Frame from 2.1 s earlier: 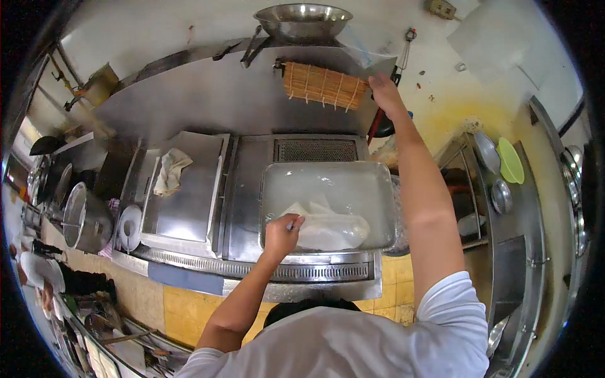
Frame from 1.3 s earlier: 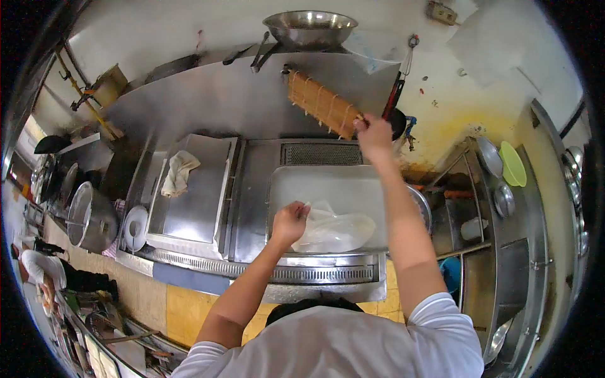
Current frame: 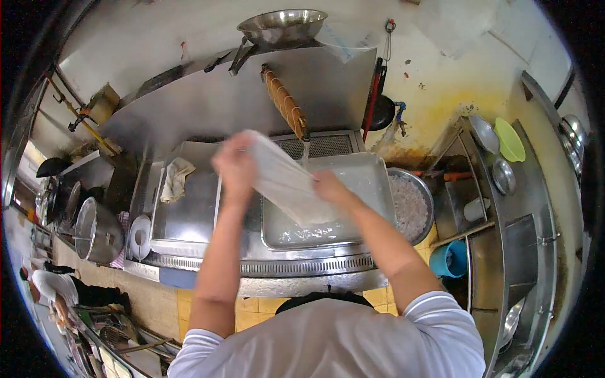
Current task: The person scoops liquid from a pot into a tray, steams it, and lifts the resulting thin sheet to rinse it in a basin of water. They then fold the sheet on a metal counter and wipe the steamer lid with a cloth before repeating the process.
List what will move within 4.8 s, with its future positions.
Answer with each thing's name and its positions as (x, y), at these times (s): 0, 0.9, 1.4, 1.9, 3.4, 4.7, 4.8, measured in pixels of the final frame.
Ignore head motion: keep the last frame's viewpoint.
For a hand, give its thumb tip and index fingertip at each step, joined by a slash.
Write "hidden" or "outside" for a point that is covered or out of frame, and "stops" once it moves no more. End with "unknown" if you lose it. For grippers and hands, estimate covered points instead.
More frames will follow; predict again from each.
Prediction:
thin white steaming cloth: (288, 183) (283, 185) (282, 190) (285, 193) (300, 204) (299, 194) (299, 195)
left hand: (245, 150)/(247, 138) (225, 160)/(229, 146) (217, 163)/(220, 151) (206, 158)/(208, 161) (293, 160)/(291, 156) (271, 150)/(277, 143) (252, 150)/(255, 144)
right hand: (313, 183)/(310, 179) (329, 178)/(324, 175) (335, 182)/(330, 179) (359, 179)/(357, 176) (316, 183)/(312, 181) (325, 182)/(324, 182) (343, 190)/(341, 187)

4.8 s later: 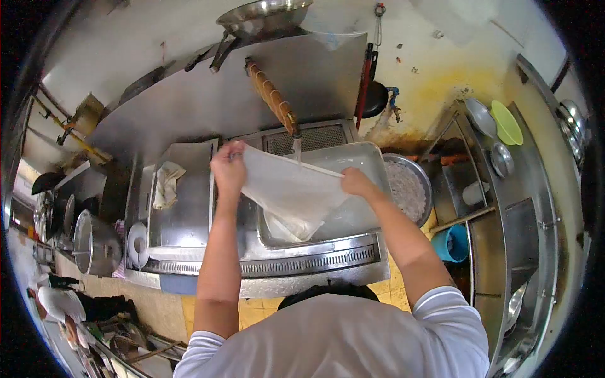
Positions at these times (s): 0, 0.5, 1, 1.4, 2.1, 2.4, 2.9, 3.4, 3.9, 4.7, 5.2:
thin white steaming cloth: (293, 193) (295, 199) (294, 203) (302, 206) (284, 187) (306, 199) (301, 203) (313, 209) (290, 188) (291, 197) (311, 204)
left hand: (240, 151)/(243, 144) (253, 172)/(257, 164) (226, 185)/(226, 187) (314, 176)/(311, 170) (235, 137)/(236, 131) (282, 161)/(287, 152) (287, 156)/(286, 151) (294, 207)/(285, 210) (236, 153)/(237, 144) (260, 156)/(262, 146) (310, 150)/(310, 159)
right hand: (339, 184)/(337, 180) (329, 170)/(326, 168) (351, 167)/(351, 167) (315, 162)/(312, 166) (335, 181)/(331, 176) (324, 169)/(318, 162) (299, 163)/(292, 161) (343, 200)/(345, 198) (334, 187)/(332, 184) (305, 184)/(301, 179) (313, 154)/(319, 161)

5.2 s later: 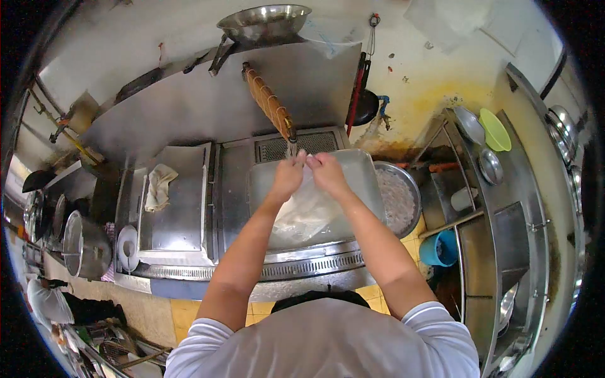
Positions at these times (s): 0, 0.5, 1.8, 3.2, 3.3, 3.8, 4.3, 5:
swivel faucet draped with bamboo mat: (268, 102) (268, 102) (268, 102) (268, 102) (268, 102) (269, 99) (278, 90) (278, 90)
thin white steaming cloth: (304, 208) (321, 192) (313, 186) (309, 196) stops
left hand: (304, 155)/(304, 164) (298, 193)/(295, 201) (291, 214)/(290, 195) (305, 162)/(309, 162) (308, 162)/(311, 163) (299, 194)/(304, 191) (299, 224)/(297, 220) (272, 299)/(267, 293)
right hand: (307, 159)/(312, 166) (351, 119)/(354, 124) (345, 206)/(341, 187) (301, 162)/(302, 158) (294, 133)/(299, 133) (290, 109)/(299, 104) (320, 150)/(322, 135) (311, 270)/(307, 255)

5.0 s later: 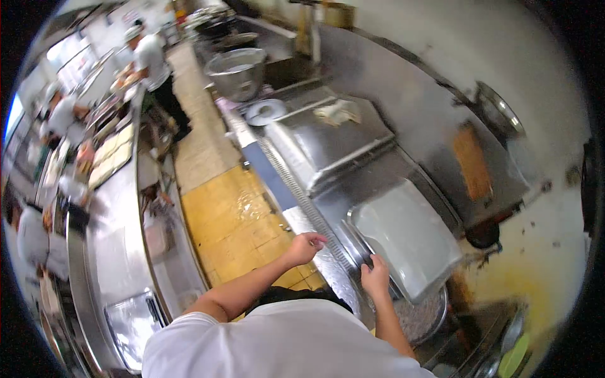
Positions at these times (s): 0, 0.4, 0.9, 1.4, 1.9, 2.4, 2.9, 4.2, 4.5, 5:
thin steamed rice sheet: (106, 250) (106, 250) (106, 250) (106, 250) (106, 250) (108, 262) (115, 263) (100, 262) (108, 264) (113, 263)
left hand: (322, 247)/(324, 241) (228, 235)/(227, 230) (156, 242)/(157, 242) (142, 228)/(142, 231) (127, 235)/(128, 239) (95, 283)/(97, 287) (99, 289)/(101, 293) (90, 281)/(92, 281) (91, 283)/(93, 287) (99, 286)/(101, 290)
right hand: (364, 266)/(372, 256) (256, 230)/(262, 218) (162, 237)/(161, 227) (143, 220)/(141, 218) (121, 215)/(118, 215) (108, 235)/(106, 233) (110, 235)/(108, 234) (91, 272)/(93, 276) (93, 257)/(96, 259) (94, 245)/(96, 247)

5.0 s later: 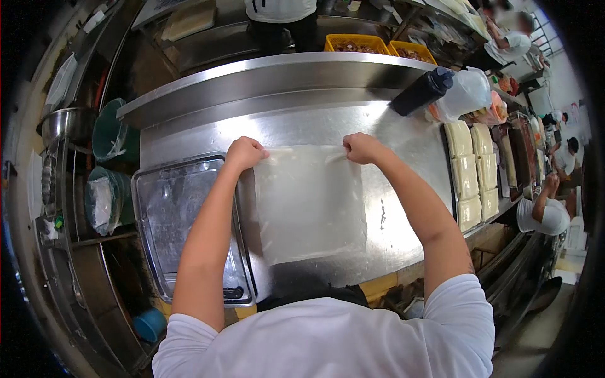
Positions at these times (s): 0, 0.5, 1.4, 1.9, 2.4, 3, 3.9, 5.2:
thin steamed rice sheet: (310, 202) (310, 204) (311, 222) stops
left hand: (267, 156)/(260, 155) (267, 157)/(260, 156) (263, 226)/(263, 220) (253, 211)/(253, 204) (264, 191)/(261, 183) (262, 188)/(260, 186) (272, 198)/(266, 187) (273, 200)/(268, 194)
right hand: (351, 153)/(348, 151) (358, 155)/(358, 153) (335, 206)/(349, 183) (274, 212)/(288, 186) (281, 254)/(289, 231) (282, 189)/(290, 169) (321, 197)/(337, 179) (364, 191)/(360, 191)

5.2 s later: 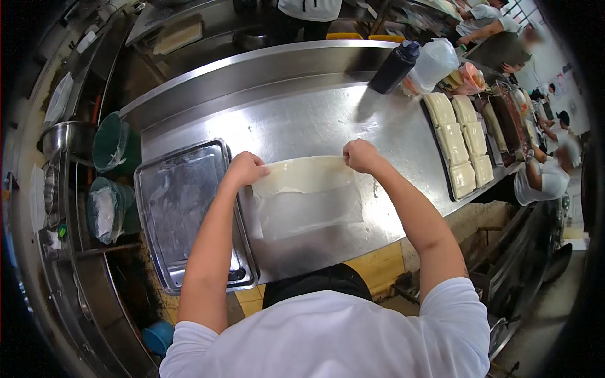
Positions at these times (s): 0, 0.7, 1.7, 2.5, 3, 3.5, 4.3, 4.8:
thin steamed rice sheet: (307, 196) (313, 211) (311, 226) (311, 225) (335, 233) (397, 256) (135, 300) (168, 247)
left hand: (266, 172)/(261, 169) (262, 206)/(258, 201) (243, 228)/(240, 223) (269, 221)/(266, 225) (286, 221)/(278, 223) (390, 221)/(376, 219) (112, 245)/(109, 244) (200, 228)/(195, 223)
right hand: (351, 158)/(348, 158) (370, 185)/(369, 183) (275, 215)/(273, 204) (316, 228)/(315, 218) (364, 260)/(363, 251) (373, 258)/(370, 250) (198, 255)/(199, 245) (215, 212)/(203, 221)

